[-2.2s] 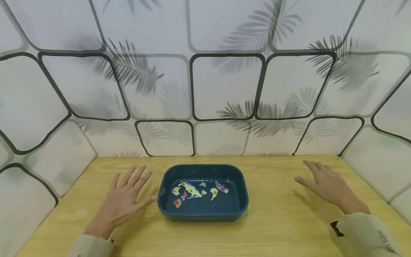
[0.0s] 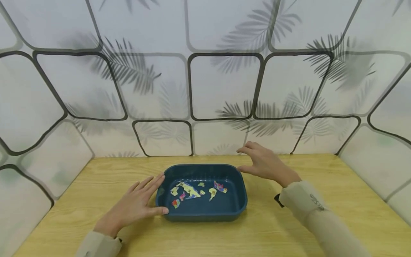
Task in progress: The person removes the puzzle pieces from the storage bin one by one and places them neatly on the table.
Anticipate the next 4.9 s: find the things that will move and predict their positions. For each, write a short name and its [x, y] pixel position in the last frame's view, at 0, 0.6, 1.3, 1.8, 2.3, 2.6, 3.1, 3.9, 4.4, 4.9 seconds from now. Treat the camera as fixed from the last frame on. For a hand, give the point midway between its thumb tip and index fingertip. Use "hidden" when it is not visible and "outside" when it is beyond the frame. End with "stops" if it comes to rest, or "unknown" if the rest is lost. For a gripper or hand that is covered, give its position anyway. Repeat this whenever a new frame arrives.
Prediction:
right hand: [237, 161] [226, 167] [216, 177] [212, 184] [213, 190] [213, 193] [213, 196] [211, 197] [209, 195] [209, 190]

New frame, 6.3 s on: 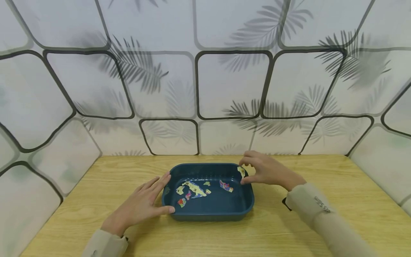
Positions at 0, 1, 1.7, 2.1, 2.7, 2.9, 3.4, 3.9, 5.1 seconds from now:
curved pale yellow puzzle piece: [242, 172] [259, 176] [261, 183] stops
right hand: [240, 175] [257, 181] [260, 182] [257, 170] [239, 172] [232, 175] [226, 182] [226, 186] [226, 186]

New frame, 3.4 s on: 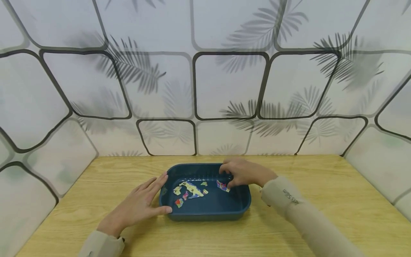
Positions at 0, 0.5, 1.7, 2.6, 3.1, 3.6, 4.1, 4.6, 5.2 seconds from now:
purple and pink puzzle piece: [223, 186] [223, 186] [222, 186] [222, 187] [222, 183] [226, 178] [237, 171] [244, 171] [254, 173]
right hand: [223, 182] [223, 187] [223, 186] [223, 187] [221, 185] [226, 179] [235, 174] [243, 172] [252, 174]

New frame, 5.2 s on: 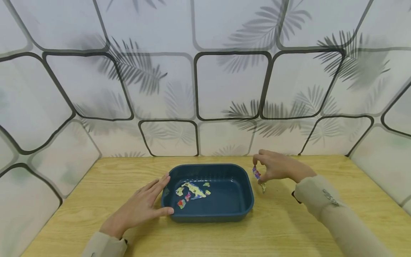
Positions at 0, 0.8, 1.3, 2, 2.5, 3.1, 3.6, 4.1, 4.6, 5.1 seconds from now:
purple and pink puzzle piece: [257, 173] [269, 179] [272, 184] stops
right hand: [255, 175] [269, 182] [272, 186] [274, 181] [264, 172] [248, 167] [234, 168] [225, 171] [216, 175] [208, 177]

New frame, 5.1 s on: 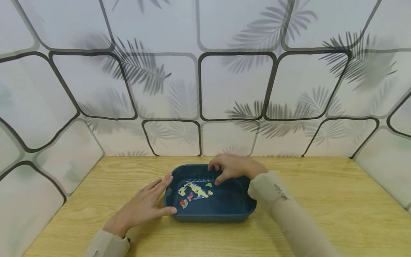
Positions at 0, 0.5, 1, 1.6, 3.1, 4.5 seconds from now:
tiny pale yellow puzzle piece: [210, 193] [210, 193] [210, 193] [210, 193] [208, 190] [239, 169]
right hand: [211, 178] [208, 188] [209, 191] [209, 190] [207, 190] [240, 170]

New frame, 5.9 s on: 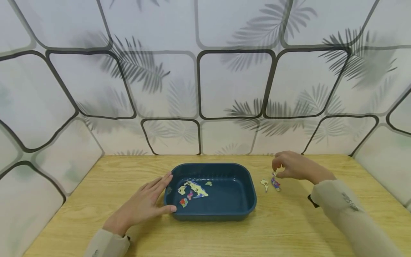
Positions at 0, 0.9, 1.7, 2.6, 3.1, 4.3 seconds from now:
tiny pale yellow puzzle piece: [275, 173] [285, 182] stops
right hand: [274, 174] [287, 183] [278, 173] [232, 166] [218, 172] [207, 182]

